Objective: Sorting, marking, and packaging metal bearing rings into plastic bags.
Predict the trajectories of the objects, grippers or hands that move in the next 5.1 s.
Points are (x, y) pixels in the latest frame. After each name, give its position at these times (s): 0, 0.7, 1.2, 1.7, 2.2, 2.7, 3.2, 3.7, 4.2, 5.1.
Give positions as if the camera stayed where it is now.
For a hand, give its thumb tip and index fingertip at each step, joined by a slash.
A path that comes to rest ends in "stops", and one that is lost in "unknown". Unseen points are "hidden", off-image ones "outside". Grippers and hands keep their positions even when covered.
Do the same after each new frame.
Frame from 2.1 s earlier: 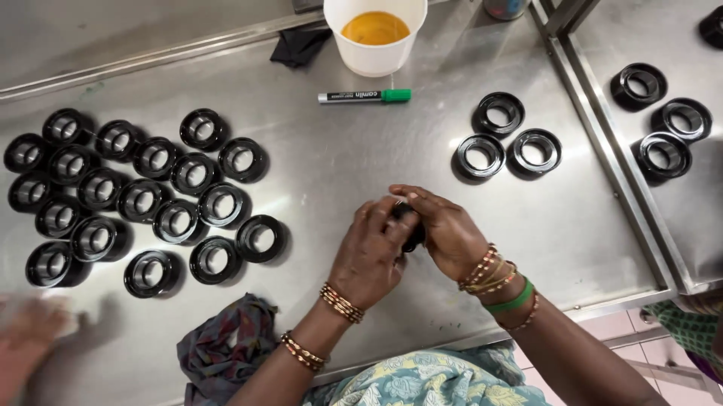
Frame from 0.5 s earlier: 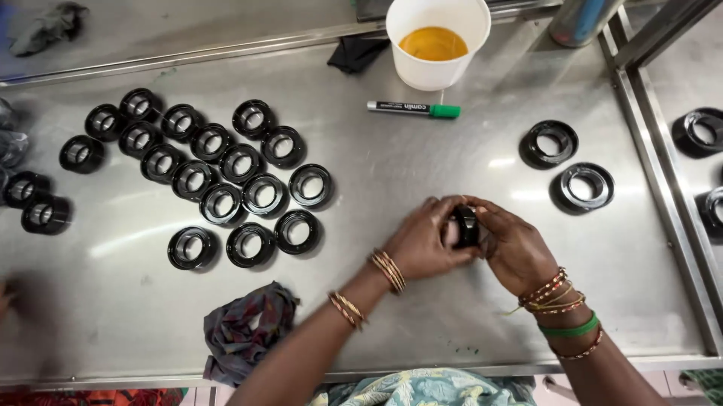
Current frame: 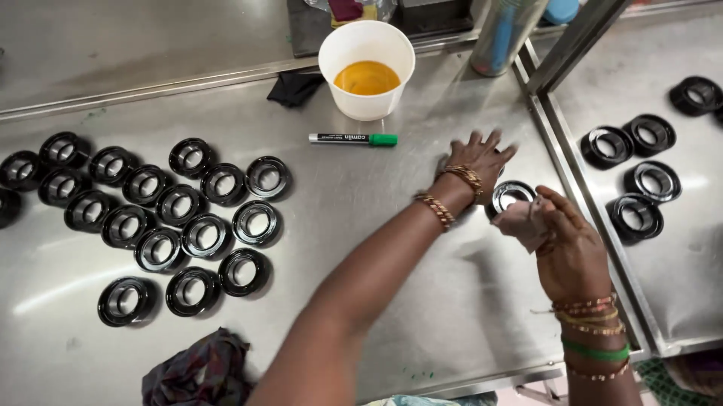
black bearing ring: (256, 223) (256, 223) (256, 223) (256, 223) (256, 223) (256, 223) (234, 205) (235, 215) (178, 222) outside
black bearing ring: (268, 177) (268, 177) (268, 177) (268, 177) (268, 177) (268, 177) (213, 168) (212, 189) outside outside
black bearing ring: (456, 198) (419, 252) (307, 181) (307, 181) (307, 181) (307, 181) (271, 191) (228, 202) (175, 217) outside
black bearing ring: (512, 200) (512, 200) (512, 200) (469, 244) (393, 249) (270, 289) (253, 268) (193, 260) (127, 251) outside
black bearing ring: (244, 272) (244, 272) (244, 272) (244, 272) (244, 272) (244, 272) (208, 245) (213, 251) (67, 244) outside
black bearing ring: (206, 236) (206, 236) (206, 236) (206, 236) (206, 236) (206, 236) (206, 236) (183, 220) (72, 202) outside
black bearing ring: (224, 184) (224, 184) (224, 184) (224, 184) (224, 184) (224, 184) (224, 184) (210, 181) (99, 155) outside
black bearing ring: (159, 249) (159, 249) (159, 249) (159, 249) (159, 249) (159, 249) (159, 249) (155, 251) (32, 278) outside
black bearing ring: (193, 292) (193, 292) (193, 292) (193, 292) (193, 292) (193, 292) (193, 292) (186, 286) (40, 329) outside
small pink cloth: (524, 222) (406, 264) (585, 211) (467, 236) (393, 253) (282, 177) (151, 146) stops
dark patterned rag: (198, 374) (198, 374) (198, 374) (198, 374) (198, 374) (198, 374) (198, 374) (198, 374) (198, 374) (170, 334)
left hand: (479, 185)/(507, 140) (402, 232)/(371, 213) (439, 219)/(436, 172) (481, 261)/(481, 211) (393, 267)/(372, 246) (299, 299)/(283, 245) (270, 275)/(271, 230) (269, 258)/(277, 228) (182, 267)/(157, 205) outside
right hand: (556, 203)/(538, 188) (428, 219)/(404, 219) (614, 241)/(590, 221) (509, 172)/(481, 170) (420, 199)/(403, 198) (323, 134)/(324, 120) (214, 168)/(213, 125) (257, 178)/(255, 141) (140, 174)/(146, 126) outside/(122, 389)

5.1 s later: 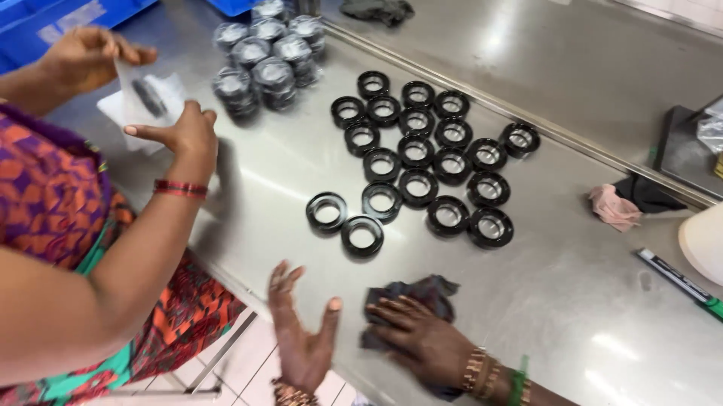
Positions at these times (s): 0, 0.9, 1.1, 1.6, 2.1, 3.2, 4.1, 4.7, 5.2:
dark patterned rag: (412, 316) (427, 331) (478, 312) (387, 314) (553, 168) (559, 167) (573, 135) (660, 75) (589, 144)
left hand: (336, 297)/(286, 265) outside/(431, 299) outside/(455, 397) (390, 393)/(342, 264) (335, 299)/(304, 275) (328, 299)/(315, 291) (316, 296)/(306, 295) (320, 301)/(307, 298) (332, 298)/(320, 298)
right hand: (383, 368)/(369, 329) (489, 303)/(453, 242) (511, 332)/(476, 255) (411, 333)/(397, 297) (533, 167)/(570, 126) (503, 223)/(508, 214) (588, 146)/(582, 129) (714, 23)/(704, 50) (462, 183)/(455, 172)

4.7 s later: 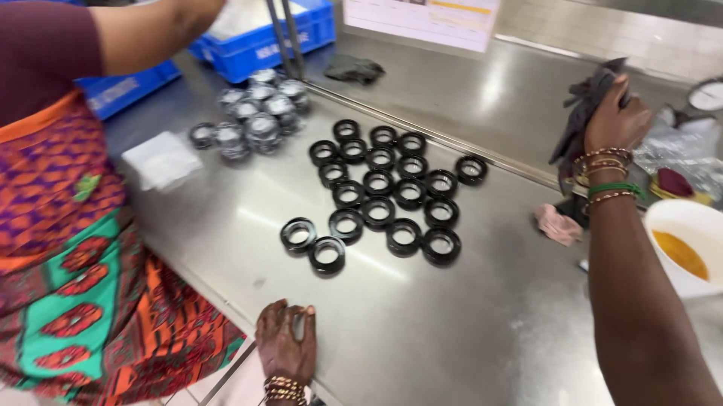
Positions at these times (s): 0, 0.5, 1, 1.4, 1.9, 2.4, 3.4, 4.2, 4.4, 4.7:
dark patterned rag: (587, 113) (527, 160) stops
left hand: (306, 308)/(295, 308) (317, 304)/(307, 309) (320, 303)/(310, 306) (318, 301)/(311, 305) (313, 302)/(305, 305) (311, 300)/(307, 303) stops
right hand: (618, 73)/(620, 95) (433, 197)/(428, 190) (397, 220)/(391, 221) (397, 240)/(389, 245) (447, 256)/(435, 259) (457, 260)/(444, 264) (460, 263)/(447, 265) (449, 268)/(439, 268) stops

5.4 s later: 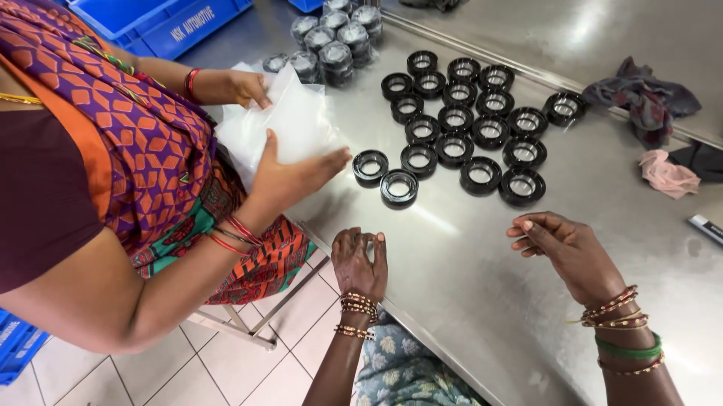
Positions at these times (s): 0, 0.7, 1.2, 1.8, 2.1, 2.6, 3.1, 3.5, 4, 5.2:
left hand: (381, 236)/(372, 241) (425, 301)/(424, 301) (460, 330)/(459, 329) (492, 360)/(485, 352) (479, 360)/(471, 351) (434, 335)/(428, 310) (433, 341)/(434, 327) (441, 321)/(439, 314) (453, 296)/(443, 284) (442, 298)/(432, 286)
right hand: (530, 225)/(514, 225) (528, 229)/(516, 228) (522, 234)/(511, 230) (554, 255)/(542, 249) (556, 269)/(545, 264) (566, 280)/(555, 274) (574, 283)/(563, 277) (573, 286)/(563, 281) (565, 292)/(554, 285) (483, 256)/(488, 243)

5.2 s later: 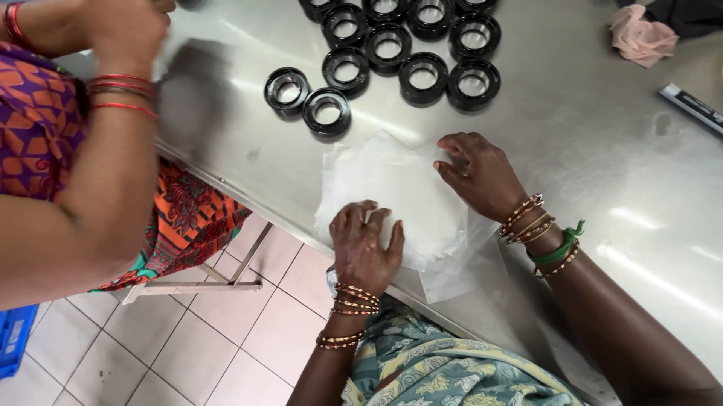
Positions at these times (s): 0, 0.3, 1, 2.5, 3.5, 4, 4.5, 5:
clear plastic bag: hidden hidden (383, 179) (337, 166) (368, 129) (387, 162) (390, 174) (394, 248)
left hand: (397, 223)/(385, 212) (401, 224)/(388, 212) (400, 224)/(388, 211) (368, 178)/(387, 181) (398, 160)/(399, 152) (342, 161)/(367, 154) (391, 172)/(382, 164) (361, 178)/(389, 180)
right hand: (435, 165)/(440, 146) (425, 179)/(429, 146) (407, 199)/(412, 173) (387, 189)/(387, 185) (415, 149)/(418, 132) (428, 143)/(446, 183) (400, 152)/(407, 131) (381, 164)/(388, 174)

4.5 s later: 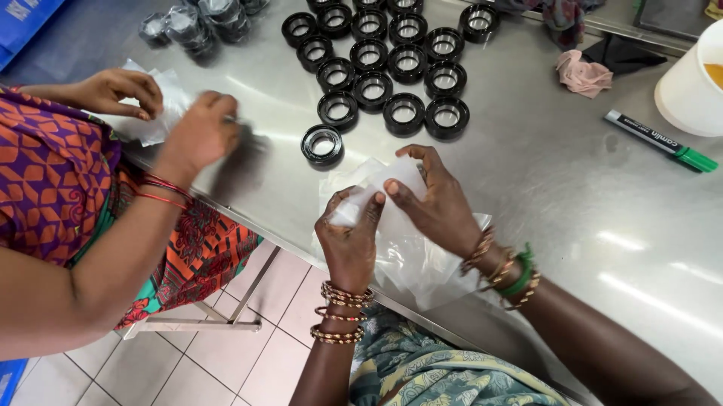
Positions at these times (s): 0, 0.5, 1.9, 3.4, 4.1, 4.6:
black bearing ring: (446, 117) (446, 117) (444, 129) (414, 211) (338, 204) (320, 223)
clear plastic bag: (382, 201) (386, 269) (385, 233) (409, 210) (339, 202) (320, 223)
left hand: (382, 197)/(375, 192) (356, 204)/(382, 208) (420, 267)/(409, 261) (394, 212)/(401, 248) (364, 212)/(361, 191) (433, 265)/(413, 230)
right hand: (389, 180)/(396, 164) (374, 193)/(381, 202) (427, 157)/(456, 103) (393, 243)/(402, 170) (403, 203)/(398, 186) (388, 147)/(408, 98)

